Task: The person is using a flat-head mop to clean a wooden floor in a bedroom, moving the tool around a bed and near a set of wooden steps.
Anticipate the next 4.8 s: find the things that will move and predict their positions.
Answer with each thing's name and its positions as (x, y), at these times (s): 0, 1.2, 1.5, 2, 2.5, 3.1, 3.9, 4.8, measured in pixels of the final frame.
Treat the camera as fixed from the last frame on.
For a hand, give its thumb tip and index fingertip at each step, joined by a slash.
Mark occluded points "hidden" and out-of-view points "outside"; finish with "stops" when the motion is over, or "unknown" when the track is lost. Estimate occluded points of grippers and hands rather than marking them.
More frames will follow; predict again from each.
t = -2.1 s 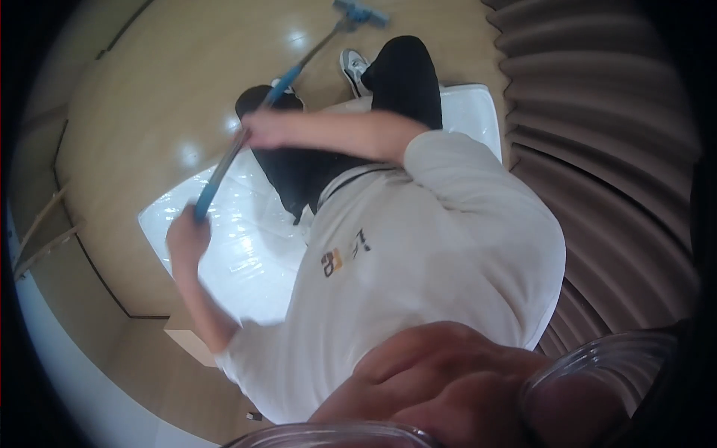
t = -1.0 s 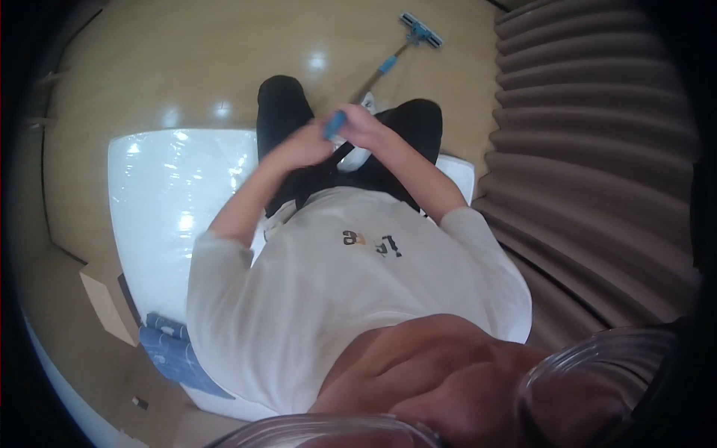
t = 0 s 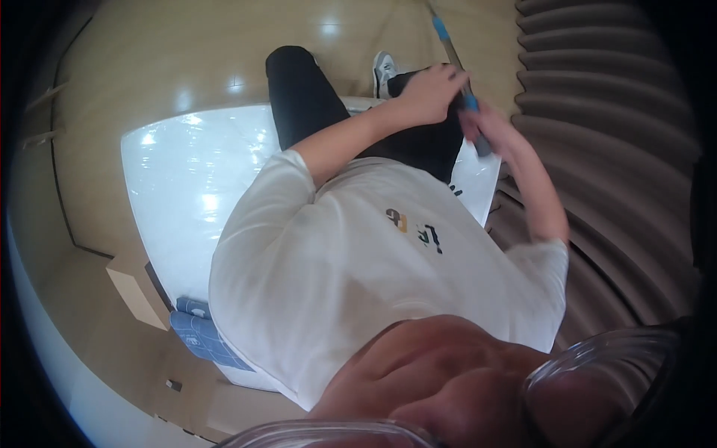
blue and silver flat-head mop: (449, 47) (304, 30) (442, 71) (381, 25) (246, 50) (441, 48) (188, 93) (422, 66)
left hand: (455, 101)/(465, 84) (327, 48)/(318, 45) (476, 105)/(468, 98) (427, 43)/(421, 41) (282, 46)/(278, 48) (498, 60)/(495, 57) (214, 87)/(212, 85) (464, 85)/(464, 83)
right hand: (463, 114)/(464, 116) (360, 99)/(351, 79) (562, 141)/(557, 132) (531, 40)/(534, 41) (329, 49)/(324, 42) (619, 65)/(617, 57) (236, 111)/(243, 105) (588, 122)/(583, 131)

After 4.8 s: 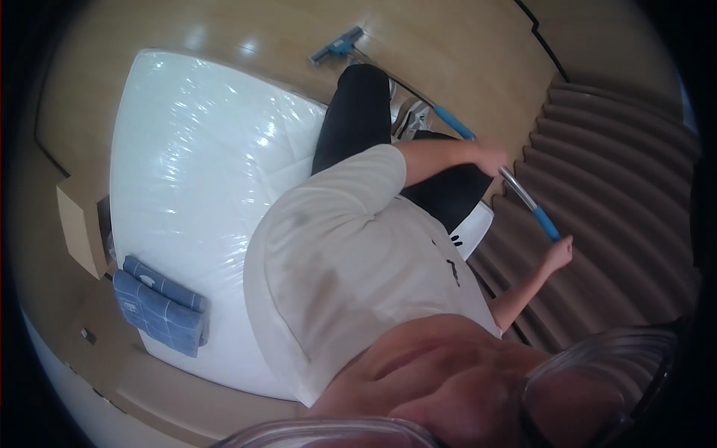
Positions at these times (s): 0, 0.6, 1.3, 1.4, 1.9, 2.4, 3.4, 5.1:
blue and silver flat-head mop: (464, 132) (294, 14) (375, 60) (373, 59) (355, 87) (331, 70) (297, 97) (421, 99)
left hand: (493, 165)/(492, 163) (302, 36)/(297, 19) (288, 119)/(277, 100) (290, 115)/(280, 97) (283, 106)/(275, 90) (355, 115)/(346, 129) (273, 172)/(273, 151) (407, 171)/(402, 157)
right hand: (572, 228)/(564, 232) (333, 71)/(337, 73) (453, 133)/(449, 122) (418, 129)/(415, 110) (348, 178)/(346, 148) (381, 151)/(367, 154) (382, 175)/(383, 173) (404, 123)/(394, 123)

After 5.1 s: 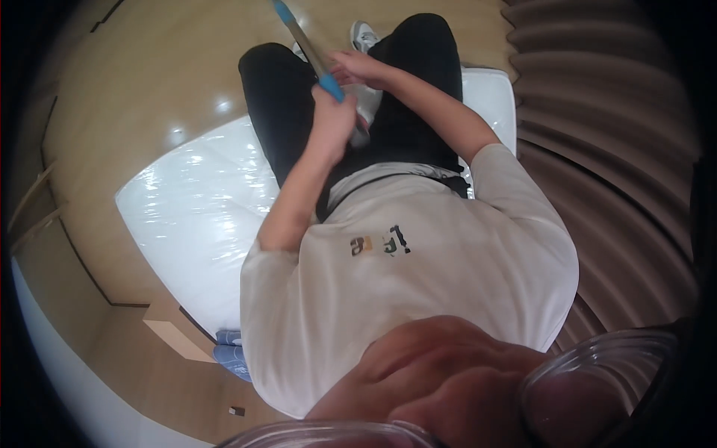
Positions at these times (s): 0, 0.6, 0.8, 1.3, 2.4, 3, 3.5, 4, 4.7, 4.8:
blue and silver flat-head mop: (292, 25) (311, 68) (315, 27) outside (65, 64) (49, 111) (48, 215) (65, 182) (45, 230) (47, 232)
left hand: (354, 93)/(341, 84) (316, 292)/(299, 228) (328, 202)/(310, 148) outside unknown
right hand: (329, 54)/(328, 62) (288, 82)/(295, 86) (299, 35)/(308, 40) outside (79, 78)/(79, 83) (62, 135)/(64, 137) (42, 237)/(46, 232) (66, 187)/(71, 190) (32, 250)/(34, 248) (34, 250)/(35, 248)

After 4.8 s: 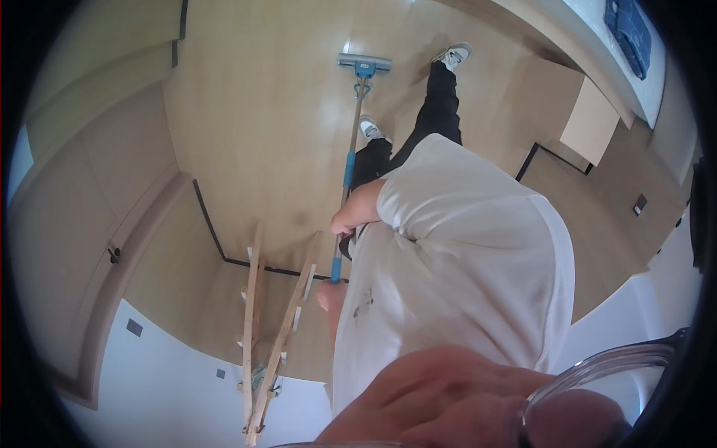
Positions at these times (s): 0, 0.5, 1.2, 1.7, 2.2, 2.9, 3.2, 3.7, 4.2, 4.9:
blue and silver flat-head mop: (347, 181) (391, 15) (318, 136) (295, 199) (393, 62) (289, 188) (295, 160) (501, 148) (544, 197) (491, 96)
left hand: (334, 276)/(329, 280) (413, 103)/(408, 111) (302, 231)/(301, 230) (281, 284)/(280, 286) (394, 140)/(389, 139) (242, 268)/(240, 265) (224, 232)/(223, 228) (549, 163)/(547, 163) (563, 245)/(561, 242) (522, 52)/(526, 56)
right hand: (342, 235)/(341, 232) (377, 49)/(384, 58) (309, 202)/(308, 195) (280, 243)/(283, 246) (377, 74)/(378, 81) (265, 226)/(265, 223) (253, 192)/(249, 190) (477, 93)/(476, 98) (508, 189)/(506, 190) (476, 77)/(478, 75)

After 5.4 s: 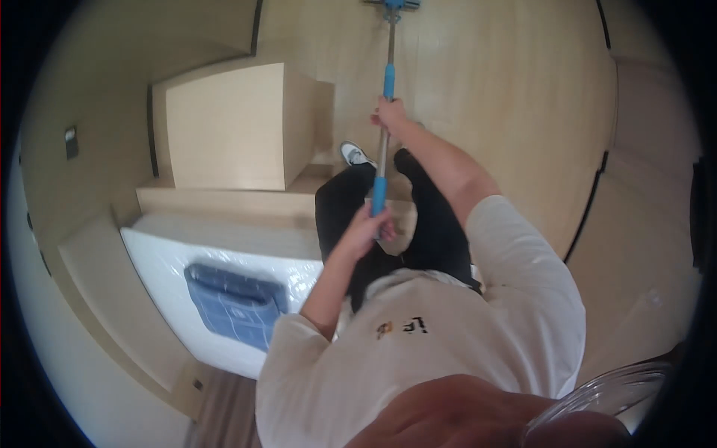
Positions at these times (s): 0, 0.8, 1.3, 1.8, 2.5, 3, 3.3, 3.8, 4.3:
blue and silver flat-head mop: (389, 94) (380, 232) (494, 140) (355, 220) (514, 172) (376, 252) (416, 211) (500, 187) (476, 139)
left hand: (389, 206)/(388, 208) (321, 344)/(313, 332) (474, 201)/(473, 200) (269, 336)/(261, 323) (484, 216)/(481, 217) (304, 342)/(297, 330) (353, 298)/(350, 284) (419, 224)/(418, 225) (298, 246)/(293, 242)
right hand: (381, 97)/(382, 102) (355, 222)/(354, 220) (460, 162)/(454, 163) (330, 212)/(329, 214) (491, 181)/(479, 180) (347, 240)/(344, 242) (392, 198)/(389, 206) (501, 196)/(499, 201) (465, 144)/(474, 151)

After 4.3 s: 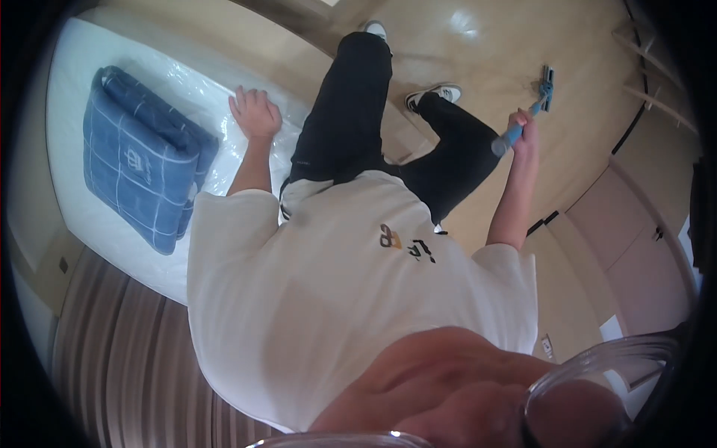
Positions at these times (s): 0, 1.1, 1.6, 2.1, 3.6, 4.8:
blue and silver flat-head mop: (532, 112) (548, 88) (515, 135) (532, 59) (532, 61) (530, 100)
left hand: (269, 104)/(264, 98) (263, 86)/(256, 91) (446, 198)/(449, 169) (489, 98)/(496, 100) (489, 75)/(483, 87) (485, 83)/(475, 72)
right hand: (519, 109)/(522, 119) (555, 86)/(554, 88) (480, 78)/(476, 75) (501, 39)/(499, 39) (495, 58)/(485, 60) (505, 73)/(495, 73)

